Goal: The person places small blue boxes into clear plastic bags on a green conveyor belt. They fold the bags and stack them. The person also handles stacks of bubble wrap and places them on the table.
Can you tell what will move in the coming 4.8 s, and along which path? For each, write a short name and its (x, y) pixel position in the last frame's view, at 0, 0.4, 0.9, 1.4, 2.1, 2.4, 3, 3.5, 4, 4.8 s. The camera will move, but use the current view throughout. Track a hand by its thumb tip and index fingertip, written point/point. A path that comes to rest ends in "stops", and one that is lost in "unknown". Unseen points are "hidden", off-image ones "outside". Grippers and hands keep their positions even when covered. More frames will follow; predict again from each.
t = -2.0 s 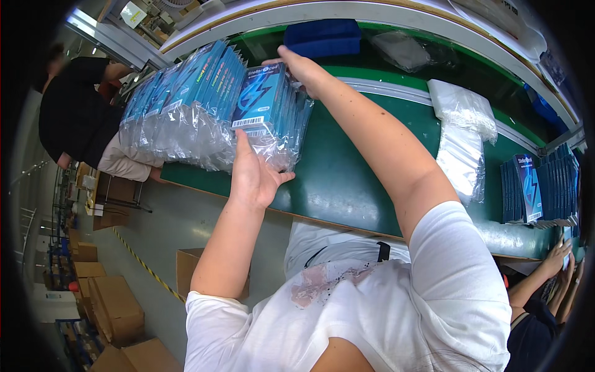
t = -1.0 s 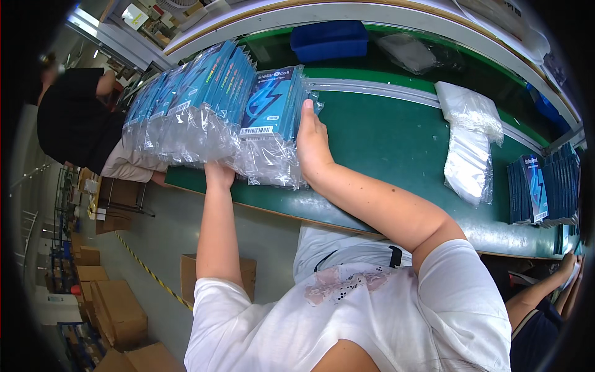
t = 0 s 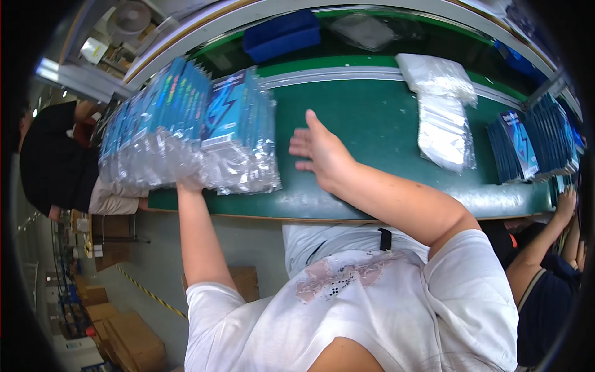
small blue box: (519, 144) (519, 144) (530, 151) (451, 218) (441, 197) (445, 180) (477, 132) (408, 149) (261, 91) (230, 105)
clear plastic bag: hidden hidden (440, 135) (443, 138) (443, 135) (445, 138) (473, 150) (401, 165) (263, 110) (225, 125)
left hand: (173, 147)/(187, 135) (262, 221)/(257, 215) (411, 149)/(424, 144) (417, 159)/(426, 148) (414, 159)/(417, 149) (423, 172)/(420, 159) (442, 189)/(452, 189) (392, 164)/(404, 146) (246, 114)/(239, 77) (349, 121)/(349, 99)
right hand: (310, 110)/(294, 133) (514, 146)/(523, 132) (519, 154)/(539, 132) (464, 207)/(449, 177) (450, 190)/(446, 167) (453, 182)/(455, 180) (484, 185)/(488, 168) (384, 279)/(371, 273) (412, 223)/(403, 221) (506, 142)/(515, 128)

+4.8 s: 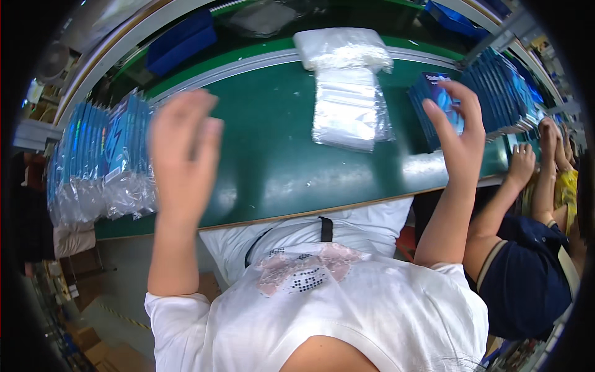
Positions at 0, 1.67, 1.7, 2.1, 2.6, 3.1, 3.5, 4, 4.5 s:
small blue box: (443, 104) (344, 172) (346, 167) (350, 154) (333, 115) (317, 137) (115, 130) (110, 138) (110, 138)
small blue box: hidden (447, 110) (447, 110) (447, 110) (447, 110) (447, 110) (447, 110) (447, 110) (424, 157)
clear plastic bag: hidden (352, 103) (351, 102) (352, 112) (335, 114) (305, 149) (116, 147) (111, 158) (111, 158)
left hand: (214, 124)/(211, 100) (310, 122)/(314, 113) (309, 122)/(313, 113) (329, 149)/(331, 134) (321, 145)/(335, 135) (284, 173)/(287, 132) (122, 147)/(112, 130) (281, 145)/(284, 132) (326, 135)/(335, 124)
right hand: (428, 104)/(441, 86) (351, 155)/(347, 126) (350, 150)/(347, 122) (364, 144)/(364, 150) (345, 157)/(365, 101) (293, 265)/(259, 240) (318, 219)/(298, 191) (434, 103)/(461, 85) (444, 134)/(411, 121)

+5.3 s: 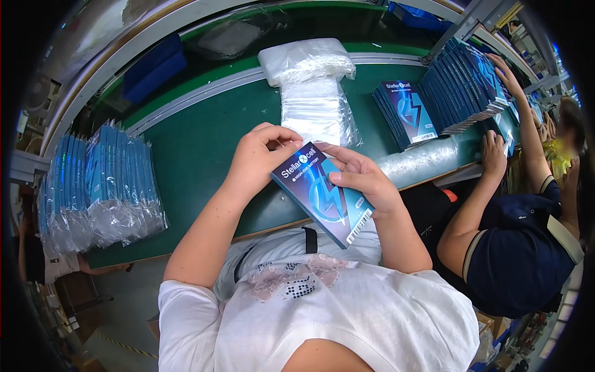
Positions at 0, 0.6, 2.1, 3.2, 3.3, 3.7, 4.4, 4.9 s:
small blue box: (324, 194) (322, 177) (261, 136) (91, 173) stops
small blue box: (410, 113) (410, 113) (410, 113) (410, 113) (405, 106) (408, 144) (328, 197) (318, 179)
clear plastic bag: (311, 116) (311, 121) (255, 153) (94, 191) stops
left hand: (295, 145)/(296, 139) (286, 161)/(299, 149) (242, 179)/(245, 146) (286, 166)/(295, 152) (288, 160)/(302, 147) (292, 152)/(298, 142) (286, 148)/(290, 144) (290, 177)/(303, 158)
right hand: (334, 175)/(316, 150) (333, 160)/(330, 146) (258, 285)/(236, 275) (403, 92)/(423, 81) (395, 105)/(421, 89) (421, 122)/(392, 112) (335, 177)/(323, 157) (333, 164)/(335, 147)

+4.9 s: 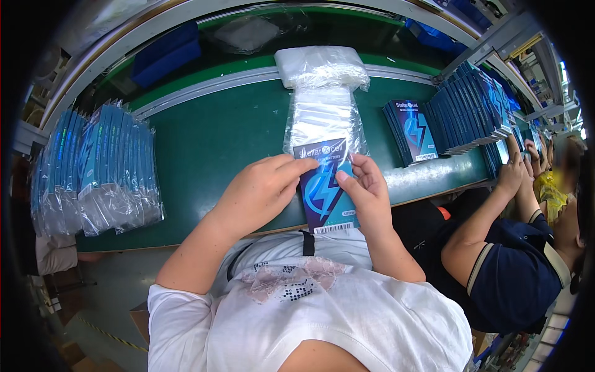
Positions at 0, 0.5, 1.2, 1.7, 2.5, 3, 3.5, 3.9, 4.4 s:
small blue box: (326, 186) (289, 158) (262, 166) (89, 143) (84, 149) stops
small blue box: (415, 131) (415, 131) (415, 131) (415, 131) (399, 123) (383, 181) (336, 193) (340, 176) (333, 185)
clear plastic bag: (322, 130) (271, 123) (258, 176) (90, 161) (84, 169) stops
clear plastic bag: hidden hidden hidden hidden (323, 131) (324, 132) (325, 123) stops
left hand: (298, 180)/(314, 164) (278, 147)/(283, 136) (247, 178)/(257, 141) (97, 158)/(88, 139) (297, 161)/(309, 153) (302, 149)/(306, 140) (292, 146)/(292, 142) (292, 148)/(299, 139) (299, 143)/(298, 137)
right hand: (341, 172)/(343, 155) (308, 210)/(323, 148) (282, 274)/(255, 243) (329, 181)/(320, 161) (385, 136)/(405, 104) (396, 157)/(363, 147) (346, 171)/(338, 153) (355, 162)/(356, 154) (351, 169)/(355, 143)

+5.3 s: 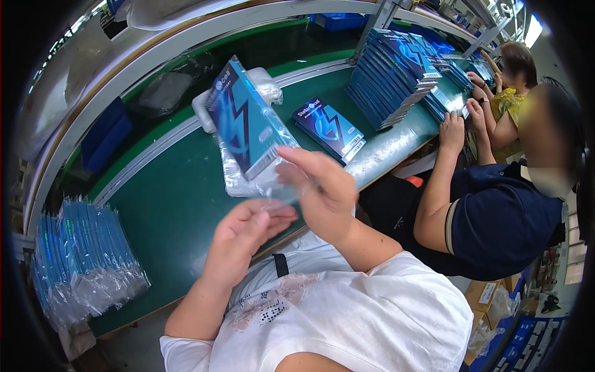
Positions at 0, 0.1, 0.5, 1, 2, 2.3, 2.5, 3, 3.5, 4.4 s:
small blue box: (246, 119) (295, 184) (226, 189) (66, 241) (63, 246) (63, 246) (63, 246) (63, 246) (63, 246) hidden
small blue box: (330, 129) (330, 129) (330, 129) (330, 129) (335, 163) (270, 228) (276, 210) (270, 180) (271, 128) (61, 236)
clear plastic bag: (256, 138) (295, 193) (228, 202) (72, 256) (70, 263) (70, 263) (70, 263) (70, 263) (70, 263) hidden
clear plastic bag: hidden hidden hidden hidden (249, 162) (246, 153) (248, 150) (249, 145) (287, 139) (67, 250)
left hand: (262, 214)/(280, 203) (254, 208)/(279, 205) (213, 226)/(211, 194) (75, 253)/(61, 243) (236, 186)/(240, 174) (237, 188)/(240, 178) (225, 182)/(225, 178) (255, 176)/(243, 160) (262, 199)/(284, 189) (74, 256)/(58, 237)
right hand: (285, 177)/(285, 141) (301, 169)/(293, 155) (260, 321)/(240, 318) (442, 314)/(433, 333) (332, 155)/(312, 143) (271, 208)/(253, 186) (277, 193)/(264, 174) (287, 167)/(288, 173) (326, 153)/(318, 138) (273, 202)/(257, 186)

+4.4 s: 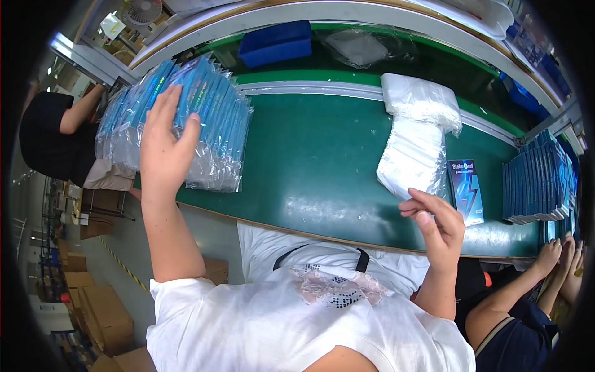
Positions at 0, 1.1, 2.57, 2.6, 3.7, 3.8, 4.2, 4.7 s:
small blue box: (186, 88) (175, 99) (175, 99) (175, 99) (175, 99) (175, 99) (175, 99) hidden
small blue box: (466, 192) (467, 233) (422, 142) (422, 142) (396, 182) (394, 186) (301, 112) (190, 82)
clear plastic bag: (182, 105) (170, 116) (170, 116) (170, 116) (170, 116) (170, 116) (170, 116) hidden
clear plastic bag: hidden (423, 159) (423, 159) (423, 159) (385, 167) (380, 190) (294, 129) (190, 100)
left hand: (186, 114)/(180, 88) (386, 181)/(397, 171) (412, 206)/(424, 213) (416, 211)/(426, 221) (350, 154)/(390, 173) (348, 152)/(391, 175) (265, 169)/(260, 101) (185, 103)/(179, 80)
right hand: (415, 216)/(413, 192) (484, 221)/(459, 202) (458, 219)/(477, 195) (485, 220)/(490, 214) (372, 208)/(373, 202) (330, 256)/(317, 246) (397, 232)/(391, 220) (405, 199)/(399, 199)

